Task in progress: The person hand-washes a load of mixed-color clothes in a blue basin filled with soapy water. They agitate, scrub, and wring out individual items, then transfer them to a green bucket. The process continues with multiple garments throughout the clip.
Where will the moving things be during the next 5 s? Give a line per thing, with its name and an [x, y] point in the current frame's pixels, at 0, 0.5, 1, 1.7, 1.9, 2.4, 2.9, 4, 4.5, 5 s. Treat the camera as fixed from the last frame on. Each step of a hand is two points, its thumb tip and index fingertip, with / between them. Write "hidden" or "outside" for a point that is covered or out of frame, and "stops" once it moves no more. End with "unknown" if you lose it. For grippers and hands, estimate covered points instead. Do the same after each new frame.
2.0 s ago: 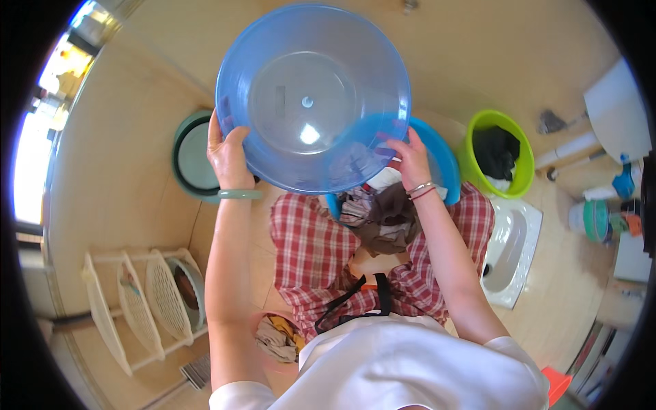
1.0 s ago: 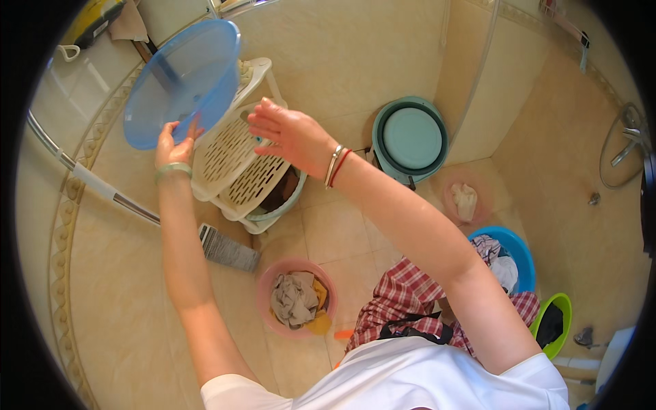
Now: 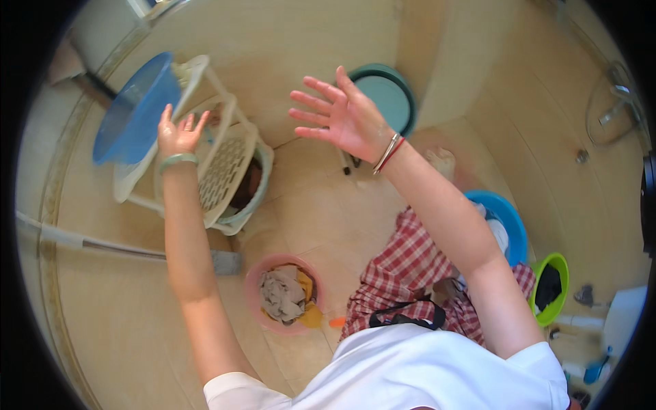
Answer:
white shirt with yellow trim and pink print: [497, 234] [497, 234] [471, 242] [469, 237] [470, 237] [467, 268] [468, 261] [481, 266] [493, 254] [486, 264]
dark olive garment: hidden hidden hidden hidden hidden [499, 212] [499, 212] [501, 217] [494, 217] [478, 228]
pink striped garment: [475, 233] [475, 233] [444, 222] [441, 241] [447, 243] [447, 227] [449, 222] [461, 229] [472, 210] [472, 210]
taupe and beige garment: [453, 276] [453, 276] [453, 276] [453, 276] [453, 276] [444, 275] [444, 262] [481, 241] [504, 215] [504, 215]
left hand: [170, 105]/[169, 113] [481, 155]/[476, 154] [451, 249]/[461, 240] [461, 235]/[467, 232] [470, 228]/[468, 226] [432, 267]/[461, 259] [440, 251]/[459, 253] [480, 220]/[484, 221] [458, 220]/[462, 219] [455, 258]/[470, 247]
right hand: [342, 67]/[303, 83] [513, 155]/[495, 152] [450, 250]/[466, 237] [465, 239]/[467, 236] [472, 237]/[471, 241] [455, 289]/[465, 264] [457, 273]/[462, 256] [488, 251]/[485, 247] [467, 262]/[470, 255] [451, 269]/[464, 254]

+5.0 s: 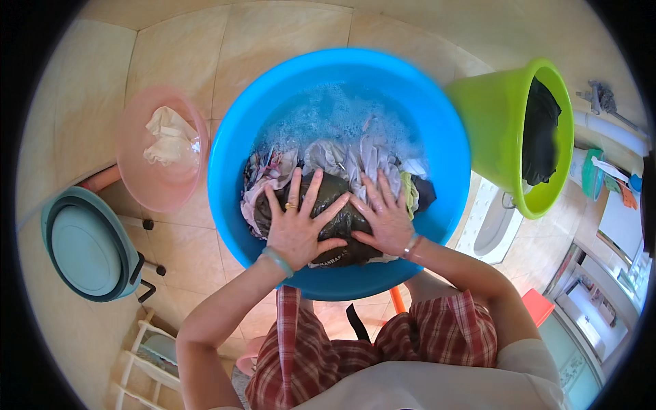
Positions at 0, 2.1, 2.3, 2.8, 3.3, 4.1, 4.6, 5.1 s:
white shirt with yellow trim and pink print: [402, 179] [393, 181] [401, 169] [391, 187] [394, 198] [385, 158] [395, 151] [384, 139]
dark olive garment: [323, 218] [305, 182] [311, 244] stops
black garment: [423, 193] [423, 193] [423, 193] [423, 193] [423, 193] [340, 145] [343, 112] [352, 193]
taupe and beige garment: [348, 162] [344, 195] [351, 208] [347, 182] [355, 213] [351, 250] [351, 250] [370, 252]
left hand: [343, 244]/[348, 196] [358, 225]/[363, 186] [351, 201]/[357, 168] [320, 151]/[316, 139] [361, 246]/[363, 233] [365, 208]/[365, 172] [363, 154]/[357, 123] [369, 245]/[379, 225]
right hand: [355, 235]/[350, 194] [370, 236]/[367, 205] [363, 198]/[365, 165] [354, 143]/[355, 137] [393, 180]/[397, 190] [371, 215]/[368, 184] [375, 145]/[370, 127] [374, 121]/[367, 118]

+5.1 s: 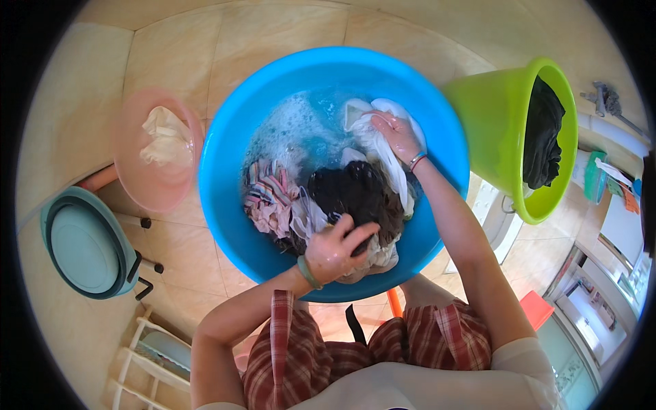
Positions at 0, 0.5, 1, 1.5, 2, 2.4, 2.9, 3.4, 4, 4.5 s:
white shirt with yellow trim and pink print: [381, 138] [383, 134] [384, 225] [323, 158] [321, 148] [340, 166] [344, 170] [328, 150] [331, 179] [365, 168]
black garment: [346, 195] [361, 211] [380, 204] [418, 190] stops
left hand: [363, 249]/[374, 228] [372, 264]/[383, 244] [278, 167]/[350, 165] [226, 174]/[237, 147] [309, 135]/[311, 102] [306, 127]/[315, 108] [299, 141]/[306, 126] [284, 128]/[300, 123] [279, 125]/[311, 122] [292, 147]/[311, 136]
right hand: [371, 120]/[364, 117] [378, 161]/[365, 139] [371, 311]/[350, 321] [370, 148]/[385, 114] [349, 132]/[357, 106] [324, 205]/[313, 186] [279, 197]/[293, 194] [347, 128]/[353, 108] [281, 254]/[279, 237] [284, 169]/[298, 169]

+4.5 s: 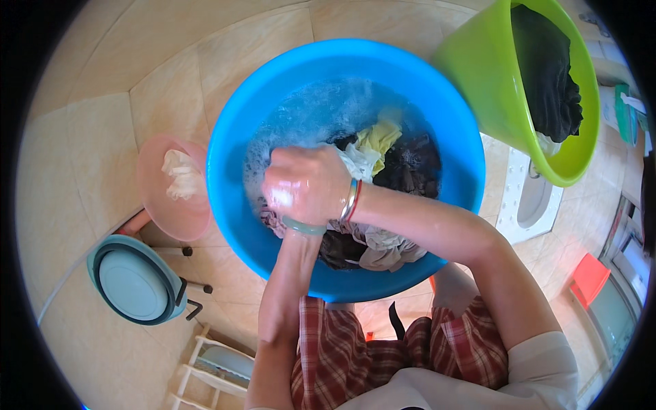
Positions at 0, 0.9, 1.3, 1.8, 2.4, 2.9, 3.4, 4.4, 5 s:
white shirt with yellow trim and pink print: [346, 164] [317, 176] [313, 181] [312, 156] [305, 171] [315, 168] [334, 205] [319, 182] [319, 174]
left hand: [273, 163]/[290, 146] [265, 144]/[294, 136] [253, 163]/[280, 145] [259, 154]/[282, 140] [259, 142]/[289, 132] [254, 157]/[271, 148] [309, 244]/[302, 245] [254, 164]/[244, 150] [254, 146]/[291, 128]
right hand: [258, 192]/[271, 189] [287, 237]/[281, 231] [247, 243]/[253, 237] [318, 109]/[326, 104] [280, 243]/[274, 236] [255, 219]/[262, 214] [365, 195]/[360, 179] [356, 127]/[362, 94] [293, 216]/[282, 199]

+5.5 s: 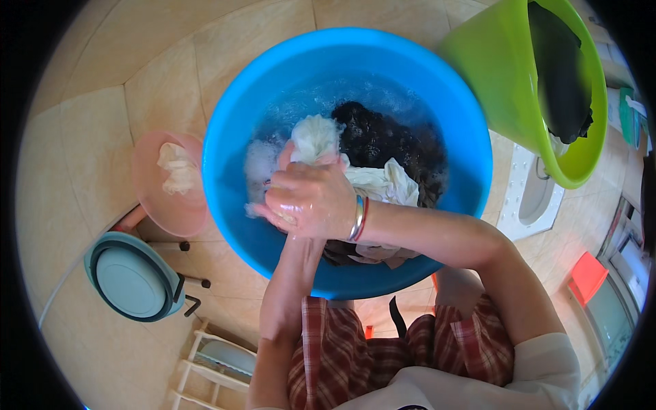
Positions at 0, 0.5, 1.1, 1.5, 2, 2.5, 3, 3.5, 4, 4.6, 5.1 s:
white shirt with yellow trim and pink print: [338, 169] [353, 176] [341, 165] [326, 168] [314, 173] [316, 150] [333, 170] [377, 179] [390, 164] [396, 156] [396, 146]
left hand: [299, 157]/[313, 139] [281, 143]/[305, 130] [281, 138]/[316, 133] [277, 159]/[303, 140] [214, 187]/[237, 183] [275, 139]/[250, 129] [283, 129]/[325, 118] [344, 163]/[364, 140] [367, 174]/[389, 162] [375, 165]/[387, 161] [369, 162]/[380, 153]
right hand: [269, 207]/[284, 201] [355, 117]/[356, 101] [276, 237]/[285, 229] [336, 146]/[329, 133] [357, 129]/[344, 122] [346, 115]/[345, 90] [364, 213]/[340, 172] [394, 209]/[364, 204] [377, 223]/[373, 208] [370, 201]/[381, 201] [363, 176]/[370, 173]

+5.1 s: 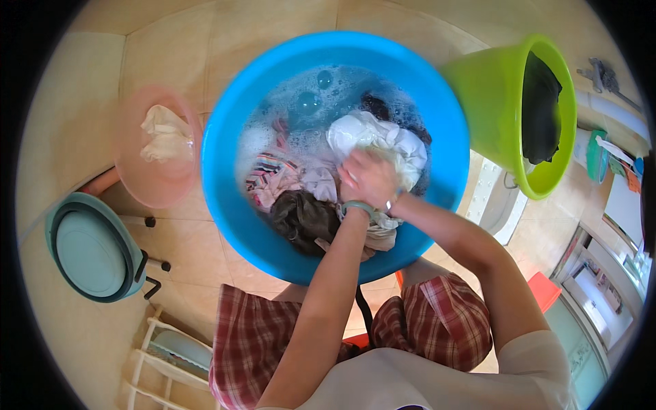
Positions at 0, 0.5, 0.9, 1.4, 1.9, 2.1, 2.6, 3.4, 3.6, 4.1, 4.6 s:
white shirt with yellow trim and pink print: [379, 149] [386, 150] [380, 148] [377, 154] [381, 151] [383, 150] [381, 153] [387, 148] [375, 158] [321, 128] [343, 136]
left hand: [349, 161]/[360, 154] [346, 160]/[358, 154] [340, 164]/[355, 158] [341, 162]/[358, 154] [342, 161]/[356, 154] [342, 165]/[355, 156] [342, 162]/[357, 156] [336, 166]/[353, 161] [342, 162]/[355, 159] [291, 170]/[287, 157] [318, 124]/[318, 104]
right hand: [348, 171]/[354, 169] [338, 143]/[343, 143] [336, 153]/[342, 154] [346, 187]/[353, 189] [343, 182]/[348, 183] [336, 169]/[344, 171] [348, 197]/[357, 199] [340, 168]/[347, 170] [327, 123]/[333, 121] [336, 124]/[350, 95] [364, 110]/[357, 87]

